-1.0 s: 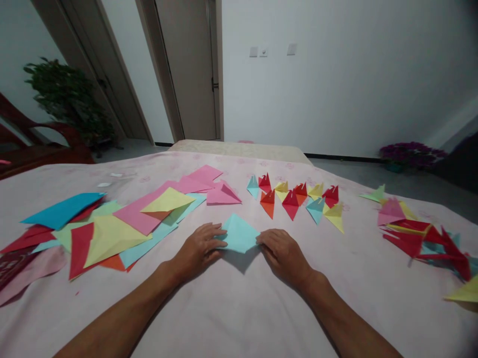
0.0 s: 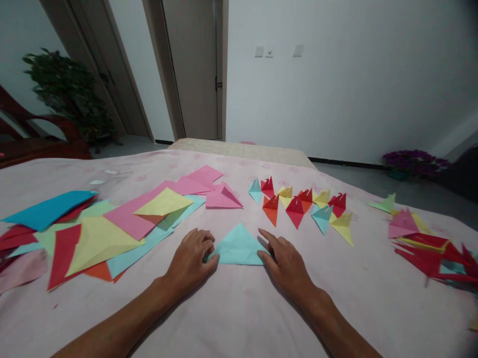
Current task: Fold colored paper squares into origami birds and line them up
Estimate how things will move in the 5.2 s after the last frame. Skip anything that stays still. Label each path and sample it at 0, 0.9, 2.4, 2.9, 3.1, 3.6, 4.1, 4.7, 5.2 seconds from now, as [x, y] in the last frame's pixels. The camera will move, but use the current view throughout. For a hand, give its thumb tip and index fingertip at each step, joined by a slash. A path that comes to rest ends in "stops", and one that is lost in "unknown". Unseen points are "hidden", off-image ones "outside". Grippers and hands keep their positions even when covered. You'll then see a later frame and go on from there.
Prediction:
light blue origami paper square: [239, 247] [240, 248] [248, 263] [260, 273] [257, 273] [253, 267] [249, 250] stops
left hand: [214, 254]/[211, 259] [242, 269]/[248, 261] [244, 270]/[238, 244] [242, 271]/[238, 266] [236, 267]/[233, 264] [226, 279]/[231, 276] [224, 265]/[222, 268] [216, 261]/[216, 265] [226, 267]/[242, 254]
right hand: [263, 251]/[260, 232] [259, 254]/[256, 244] [280, 272]/[277, 273] [289, 273]/[276, 258] [286, 276]/[268, 272] [280, 275]/[264, 265] [273, 257]/[277, 260] [275, 252]/[281, 259] [274, 253]/[281, 258]

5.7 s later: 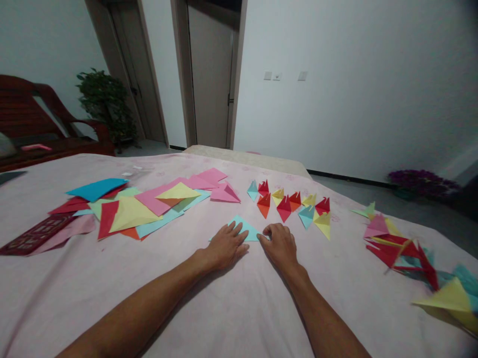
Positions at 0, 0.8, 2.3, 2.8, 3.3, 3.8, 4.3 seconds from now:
light blue origami paper square: [242, 230] [247, 232] [240, 230] [240, 230] [238, 239] [245, 235] [244, 231]
left hand: [247, 248]/[249, 233] [245, 230]/[242, 214] [221, 240]/[225, 228] [217, 236]/[222, 238] [215, 232]/[219, 235] [220, 243]/[233, 233] [229, 243]/[233, 245]
right hand: [262, 234]/[266, 235] [268, 236]/[270, 236] [264, 237]/[267, 236] [264, 241]/[259, 239] [270, 246]/[257, 238] [269, 248]/[259, 238] [266, 249]/[253, 238]

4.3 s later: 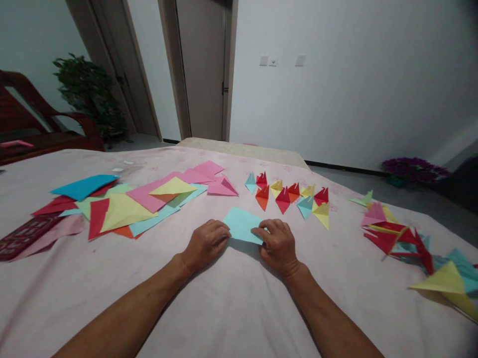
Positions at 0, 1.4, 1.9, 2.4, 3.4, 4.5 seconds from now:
bunch of yellow, pink and pale blue sheets: [163, 194] [163, 194] [163, 194] [163, 194] [168, 190] [159, 153]
left hand: [228, 238]/[232, 240] [224, 229]/[221, 232] [229, 237]/[240, 232] [236, 243]/[242, 224] [170, 211]/[173, 191] [137, 172]/[147, 165]
right hand: [266, 242]/[253, 232] [259, 232]/[268, 239] [262, 233]/[254, 220] [256, 232]/[251, 224] stops

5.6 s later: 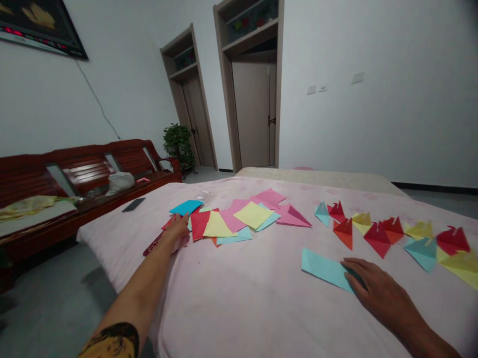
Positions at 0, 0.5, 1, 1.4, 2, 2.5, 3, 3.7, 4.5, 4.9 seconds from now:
bunch of green, blue and red sheets: [185, 213] [186, 211] [184, 213] [190, 197] [239, 228] [245, 232] [240, 223] [239, 227] stops
right hand: [347, 276]/[343, 264] [347, 277]/[343, 264] [347, 276]/[343, 264] [347, 276]/[343, 264] [350, 275]/[343, 264] [352, 275]/[344, 266] [354, 276]/[344, 266] [352, 280]/[344, 268] [352, 277]/[343, 266] [357, 271]/[349, 263]

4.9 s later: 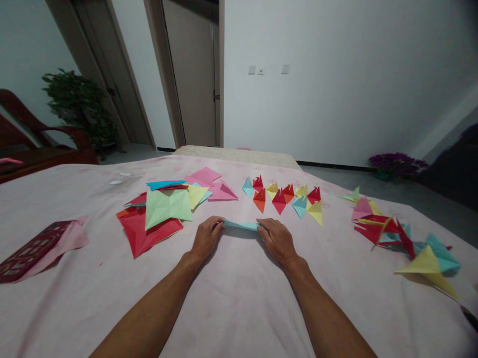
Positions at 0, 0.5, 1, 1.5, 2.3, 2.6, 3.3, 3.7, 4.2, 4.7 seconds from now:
light blue origami paper square: [240, 226] [244, 227] [241, 227] [240, 227] [252, 221] [248, 227] [247, 231] [245, 230] [246, 229] [245, 224]
left hand: [223, 223]/[228, 223] [226, 227]/[228, 220] [222, 224]/[222, 209] [221, 223]/[222, 221] [231, 235]/[237, 230] [232, 238]/[239, 229] [232, 240]/[237, 238] [230, 240]/[234, 239] [230, 241]/[234, 237] [230, 236]/[232, 235]
right hand: [260, 227]/[256, 222] [259, 229]/[261, 213] [262, 229]/[257, 221] [260, 233]/[256, 225] [258, 240]/[249, 237] [249, 246]/[245, 246] [261, 245]/[249, 235] [260, 247]/[251, 234] [260, 246]/[253, 240] [257, 238]/[256, 240]

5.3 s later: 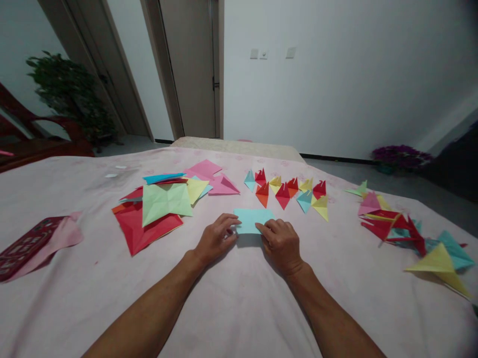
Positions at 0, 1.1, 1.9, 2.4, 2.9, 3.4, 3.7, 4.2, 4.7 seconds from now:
left hand: [234, 236]/[242, 225] [225, 236]/[230, 235] [222, 236]/[226, 235] [225, 234]/[225, 233] [225, 230]/[223, 233] [224, 230]/[224, 233] [222, 231]/[224, 230] [234, 251]/[244, 242] [235, 248]/[237, 233]
right hand: [262, 232]/[255, 226] [262, 245]/[251, 238] [257, 237]/[254, 237] [256, 225]/[267, 235] [250, 237]/[249, 235] [256, 228]/[265, 237] [258, 230]/[266, 235] [261, 228]/[261, 210] [264, 228]/[265, 215]

